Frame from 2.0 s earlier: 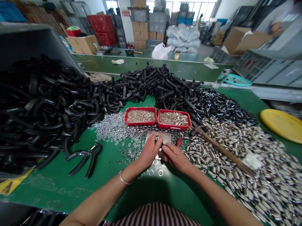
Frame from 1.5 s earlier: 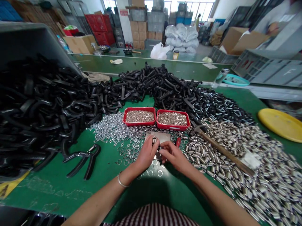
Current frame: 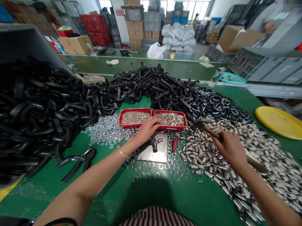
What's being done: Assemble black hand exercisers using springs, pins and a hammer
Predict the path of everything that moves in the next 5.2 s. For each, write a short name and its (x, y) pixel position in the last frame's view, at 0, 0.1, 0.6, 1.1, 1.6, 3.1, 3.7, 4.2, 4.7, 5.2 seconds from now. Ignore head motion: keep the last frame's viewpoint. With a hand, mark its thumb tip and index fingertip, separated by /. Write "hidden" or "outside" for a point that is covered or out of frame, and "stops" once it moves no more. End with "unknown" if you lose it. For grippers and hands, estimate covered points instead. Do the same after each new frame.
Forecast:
wooden-handled hammer: (226, 143) (218, 144) (187, 150) (176, 148) (177, 155) hidden (179, 166) stops
black hand exerciser: (151, 144) (151, 144) (151, 145) (152, 146) (162, 147) (156, 161) (162, 159) (160, 155) (154, 152) (154, 152)
left hand: (159, 124)/(161, 124) (155, 131)/(156, 131) (154, 138)/(154, 140) (157, 152)/(153, 133) (167, 157)/(162, 138) (156, 148)/(157, 154) (161, 156)/(159, 147) (166, 164)/(159, 149) (162, 117)/(161, 118) (159, 112)/(159, 112)
right hand: (212, 139)/(215, 140) (207, 143)/(209, 144) (180, 149)/(179, 148) (172, 148)/(170, 146) (168, 144)/(162, 145) (160, 151)/(164, 156) (163, 154)/(163, 158) (163, 148)/(162, 147) (166, 119)/(166, 119) (167, 116)/(165, 116)

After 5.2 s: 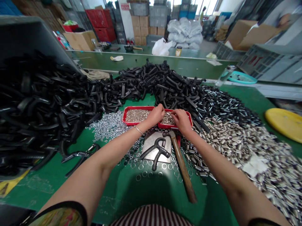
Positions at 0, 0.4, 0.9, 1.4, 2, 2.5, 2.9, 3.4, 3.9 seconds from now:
wooden-handled hammer: (181, 164) (181, 164) (181, 164) (181, 164) (181, 164) (182, 167) (198, 159) (189, 161) (226, 156)
left hand: (164, 111)/(164, 111) (158, 143)/(158, 144) (161, 144)/(159, 147) (160, 144)/(157, 145) (161, 146)/(158, 148) (162, 155)/(161, 145) (157, 156)/(161, 146) (157, 156)/(155, 138) (155, 146)/(154, 133)
right hand: (173, 115)/(171, 116) (174, 141)/(172, 141) (169, 138)/(169, 140) (167, 138)/(168, 138) (165, 138)/(165, 138) (172, 144)/(177, 141) (181, 145)/(181, 143) (172, 151)/(171, 149) (207, 135)/(208, 136)

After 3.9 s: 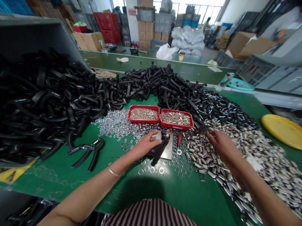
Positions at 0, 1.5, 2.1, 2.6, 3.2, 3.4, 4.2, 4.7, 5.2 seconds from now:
wooden-handled hammer: (224, 154) (224, 160) stops
small red-handled tool: (179, 141) (169, 130) (174, 123) (188, 126) (171, 144) stops
left hand: (159, 142)/(158, 130) (157, 145)/(155, 136) (157, 146)/(157, 136) (154, 138)/(155, 129) (138, 113)/(140, 114) (142, 117)/(142, 118) (160, 138)/(158, 138) (156, 136)/(158, 136) (157, 136)/(156, 137)
right hand: (207, 134)/(207, 136) (165, 129)/(167, 130) (169, 123)/(170, 125) (182, 131)/(188, 135) (148, 115)/(148, 116) (149, 114)/(148, 115) (150, 110)/(149, 111) (161, 137)/(161, 139) (159, 138)/(161, 139)

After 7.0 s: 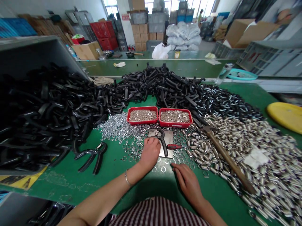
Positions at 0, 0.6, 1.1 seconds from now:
right hand: (178, 171)/(172, 166) (203, 161)/(199, 155) (210, 152)/(208, 145)

